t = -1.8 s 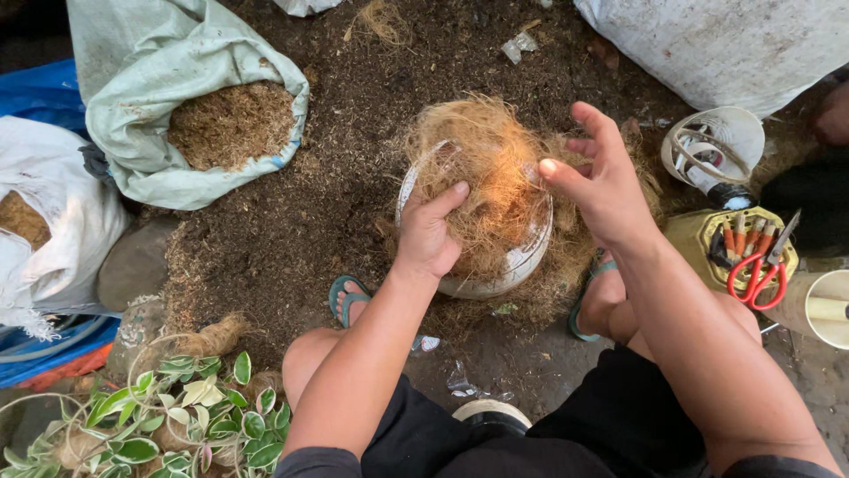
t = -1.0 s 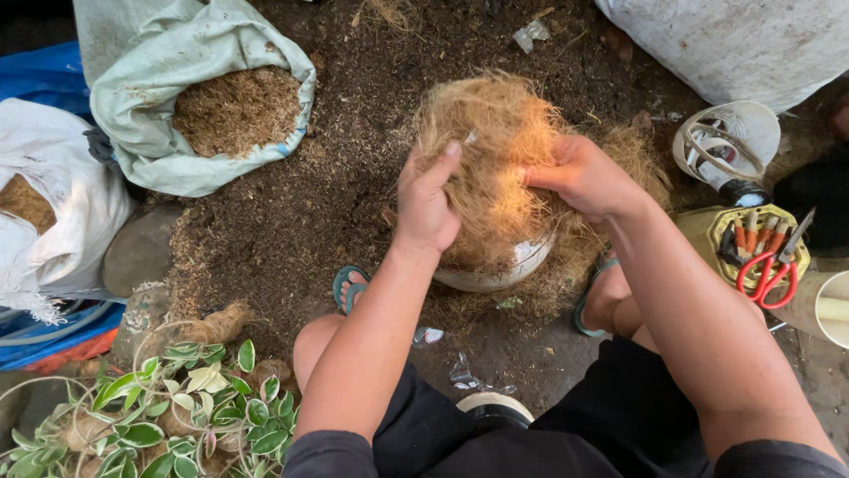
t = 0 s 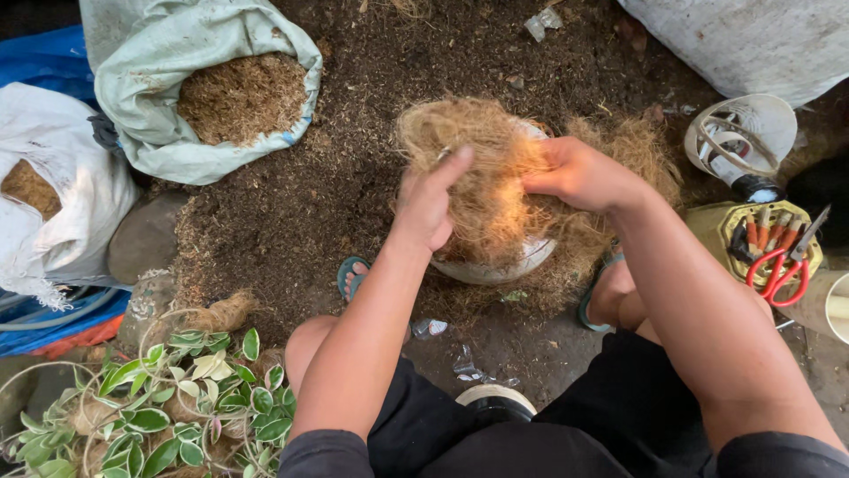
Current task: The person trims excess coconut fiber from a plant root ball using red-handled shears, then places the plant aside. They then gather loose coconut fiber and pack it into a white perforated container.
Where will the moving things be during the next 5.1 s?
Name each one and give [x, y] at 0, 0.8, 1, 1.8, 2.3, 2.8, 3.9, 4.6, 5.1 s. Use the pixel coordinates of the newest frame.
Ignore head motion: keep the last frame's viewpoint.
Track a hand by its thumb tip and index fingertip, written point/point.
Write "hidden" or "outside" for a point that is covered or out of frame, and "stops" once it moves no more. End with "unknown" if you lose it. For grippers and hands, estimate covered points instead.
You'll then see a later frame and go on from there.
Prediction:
clump of brown coconut fiber: [475, 166] [451, 161] [450, 163] [392, 129] [481, 171] [478, 163] [401, 138] [463, 143] [456, 153]
left hand: [462, 155]/[457, 135] [414, 148]/[422, 141] [431, 149]/[439, 140] [366, 132]/[384, 125] [465, 175]/[484, 154] [500, 191]/[492, 155] [383, 148]/[385, 138] [465, 173]/[474, 156] [467, 172]/[460, 154]
right hand: [521, 184]/[508, 174] [529, 167]/[527, 149] [527, 172]/[529, 150] [719, 68]/[725, 55] [524, 151]/[531, 143] [510, 168]/[520, 163] [593, 140]/[601, 111] [503, 183]/[512, 163] [513, 180]/[515, 183]

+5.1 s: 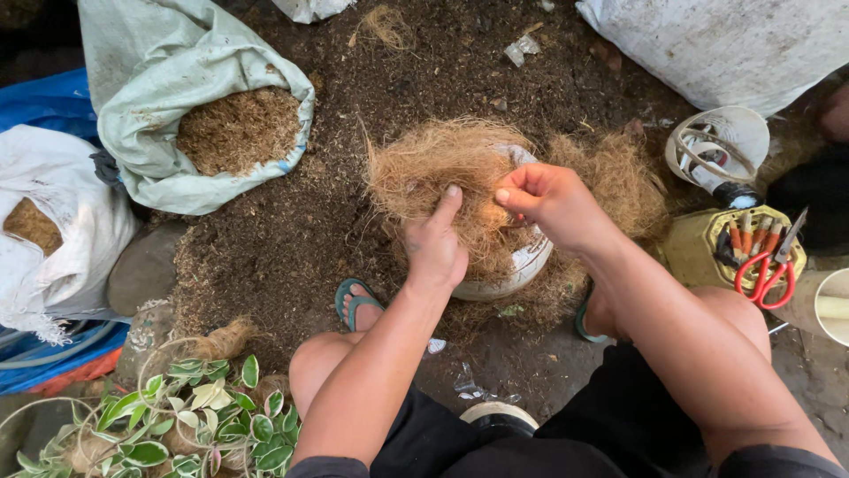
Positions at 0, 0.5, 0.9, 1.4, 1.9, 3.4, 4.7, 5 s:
clump of brown coconut fiber: [444, 173] [436, 155] [450, 157] [458, 205] [461, 207] [476, 209] stops
left hand: [455, 191]/[448, 174] [432, 171]/[433, 163] [448, 176]/[440, 154] [425, 211]/[415, 200] [427, 210]/[398, 199] [472, 249]/[454, 219] [491, 239]/[455, 203] [480, 292]/[453, 214]
right hand: [500, 197]/[502, 199] [527, 170]/[529, 156] [508, 181]/[496, 164] [494, 200]/[493, 185] [501, 187]/[530, 156] [502, 283]/[477, 248] [462, 194]/[453, 154] [483, 265]/[467, 212]

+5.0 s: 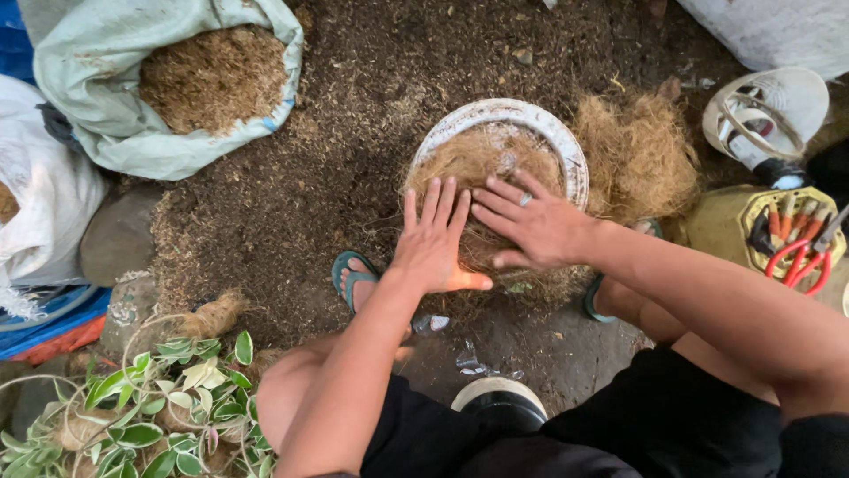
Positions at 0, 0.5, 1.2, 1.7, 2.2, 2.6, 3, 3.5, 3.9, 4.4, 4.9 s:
clump of brown coconut fiber: hidden hidden hidden hidden hidden [665, 127] [680, 120] [602, 159] [551, 116] [544, 118] [507, 172]
left hand: [488, 285]/[460, 196] [451, 262]/[473, 231] [486, 232]/[456, 186] [503, 239]/[464, 177] [525, 225]/[489, 166] [539, 205]/[504, 141] [541, 193]/[511, 136] [560, 135]/[546, 132] [503, 97]/[507, 101] [509, 106]/[500, 89] [478, 153]/[457, 128]
right hand: [492, 257]/[477, 195] [504, 275]/[485, 228] [495, 244]/[496, 197] [509, 244]/[513, 187] [624, 190]/[662, 119] [690, 138]/[683, 132] [715, 112]/[699, 92] [631, 134]/[597, 118] [575, 129]/[562, 110] [604, 96]/[581, 87] [534, 147]/[535, 141]

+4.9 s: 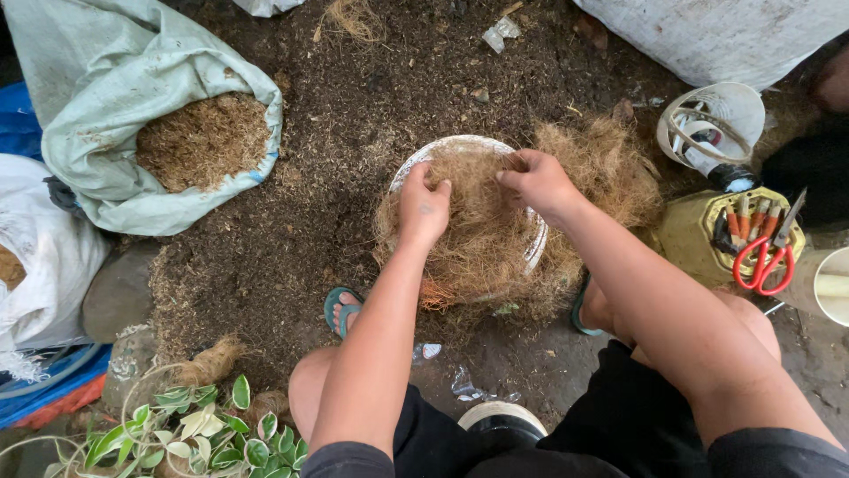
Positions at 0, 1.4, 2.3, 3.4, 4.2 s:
left hand: [448, 182]/[428, 162] [464, 213]/[450, 181] [497, 226]/[472, 181] [494, 232]/[467, 180] [492, 209]/[455, 161]
right hand: [498, 172]/[500, 166] [479, 226]/[474, 189] [488, 193]/[510, 180] [494, 215]/[492, 183] [671, 173]/[660, 186]

